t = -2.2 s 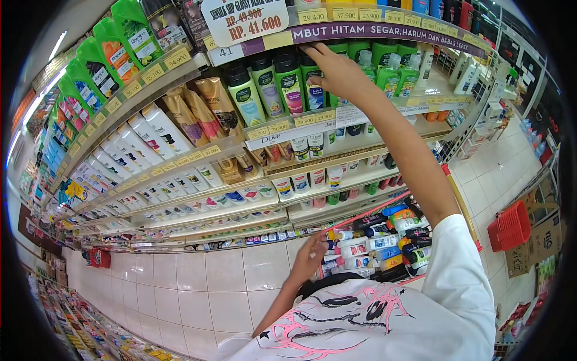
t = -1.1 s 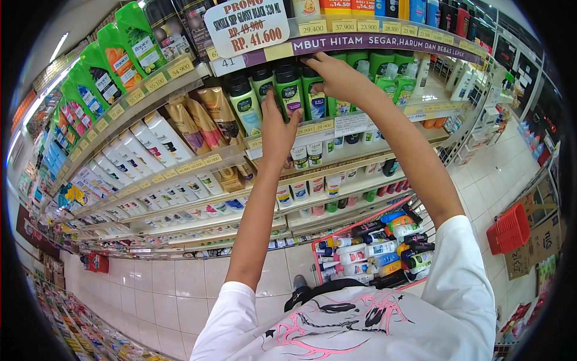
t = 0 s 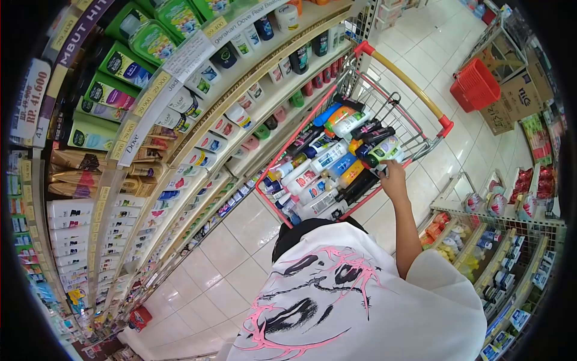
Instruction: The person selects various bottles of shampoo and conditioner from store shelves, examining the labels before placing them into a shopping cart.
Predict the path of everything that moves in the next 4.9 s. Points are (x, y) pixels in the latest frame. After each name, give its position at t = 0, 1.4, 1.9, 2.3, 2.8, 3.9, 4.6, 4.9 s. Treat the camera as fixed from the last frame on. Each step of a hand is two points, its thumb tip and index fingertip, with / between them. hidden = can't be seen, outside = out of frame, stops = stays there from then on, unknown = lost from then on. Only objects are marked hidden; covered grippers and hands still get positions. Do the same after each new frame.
light green shampoo bottle with purple label: (383, 150) (194, 167) (136, 96) (102, 99) (103, 110) (87, 130) (81, 134) (80, 136)
left hand: (276, 282)/(275, 282) (149, 208)/(164, 180) (116, 189)/(97, 175) (127, 193)/(111, 178) (142, 201)/(128, 185) (58, 156)/(48, 142) (61, 143)/(54, 133) (61, 144)/(54, 132)
right hand: (379, 173)/(382, 162) (111, 176)/(110, 144) (56, 166)/(48, 141) (49, 152)/(44, 126) (65, 140)/(60, 115) (66, 131)/(60, 117) stops

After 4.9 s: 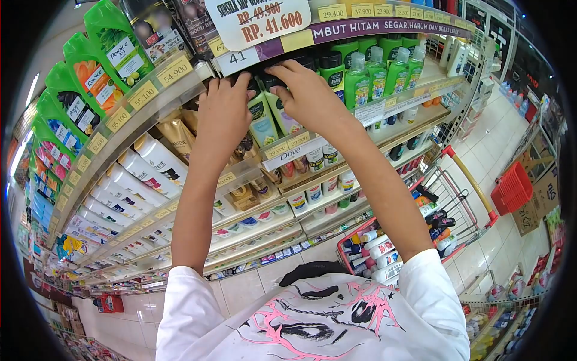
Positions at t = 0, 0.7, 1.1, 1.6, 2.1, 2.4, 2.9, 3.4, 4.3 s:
light green shampoo bottle with purple label: (281, 107) (281, 109) (294, 110) stops
left hand: (246, 95)/(244, 77) (246, 93)/(239, 82) (250, 100)/(244, 78) (302, 98)/(306, 69) (311, 92)/(311, 53) (309, 92)/(312, 54) unknown
right hand: (278, 89)/(271, 71) (275, 84)/(270, 69) (305, 98)/(304, 82) (353, 130)/(355, 118) (340, 84)/(339, 48) (334, 83)/(320, 48) (333, 79)/(317, 55) (334, 76)/(318, 54) (328, 74)/(317, 50)

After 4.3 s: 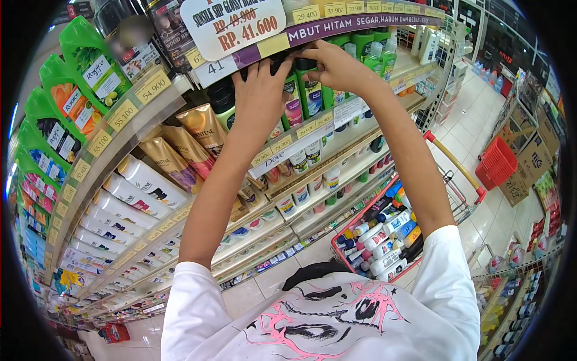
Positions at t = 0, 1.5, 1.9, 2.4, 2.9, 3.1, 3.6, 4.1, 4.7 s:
white tube with green mark: hidden (440, 224) (440, 224) (436, 225) (432, 229) (432, 230) (437, 220) (446, 210) (447, 208)
red-rimmed shopping cart: (401, 217) (401, 217) (401, 217) (401, 217) (398, 221) (396, 220) (403, 215) (414, 205) (414, 205)
left hand: (287, 94)/(290, 56) (294, 114)/(290, 80) (353, 251)/(347, 239) (360, 283)/(349, 274) (362, 274)/(352, 270) (361, 276)/(350, 274) (372, 273)/(364, 265) (383, 269)/(379, 266) (367, 248)/(366, 245)
right hand: (305, 76)/(293, 53) (390, 235)/(390, 228) (422, 263)/(419, 269) (438, 231)/(440, 222) (434, 235)/(434, 220) (434, 233)/(434, 221) (437, 227)/(441, 211) (446, 220)/(448, 204) (446, 217)/(446, 204)

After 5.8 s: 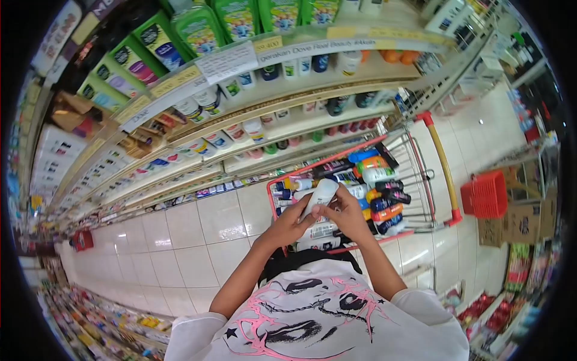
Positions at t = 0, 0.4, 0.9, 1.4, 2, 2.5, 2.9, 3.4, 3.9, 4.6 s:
white tube with green mark: (320, 198) (318, 74) (302, 67) (295, 72) stops
white tube with blue label: hidden hidden hidden hidden hidden hidden (406, 222) (391, 226) (392, 227) (403, 220)
left hand: (320, 214)/(317, 194) (292, 155)/(288, 136) (281, 99)/(276, 86) (294, 85)/(286, 77) (295, 83)/(287, 75) (290, 112)/(281, 101) (263, 261)/(260, 256) (276, 193)/(274, 183) (299, 237)/(299, 229) (317, 226)/(316, 215)
right hand: (316, 208)/(322, 190) (312, 82)/(321, 70) (297, 72)/(304, 58) (304, 80)/(308, 70) (305, 80)/(305, 73) (333, 99)/(332, 91) (416, 211)/(416, 206) (389, 243)/(388, 226) (397, 226)/(394, 219) (408, 212)/(411, 208)

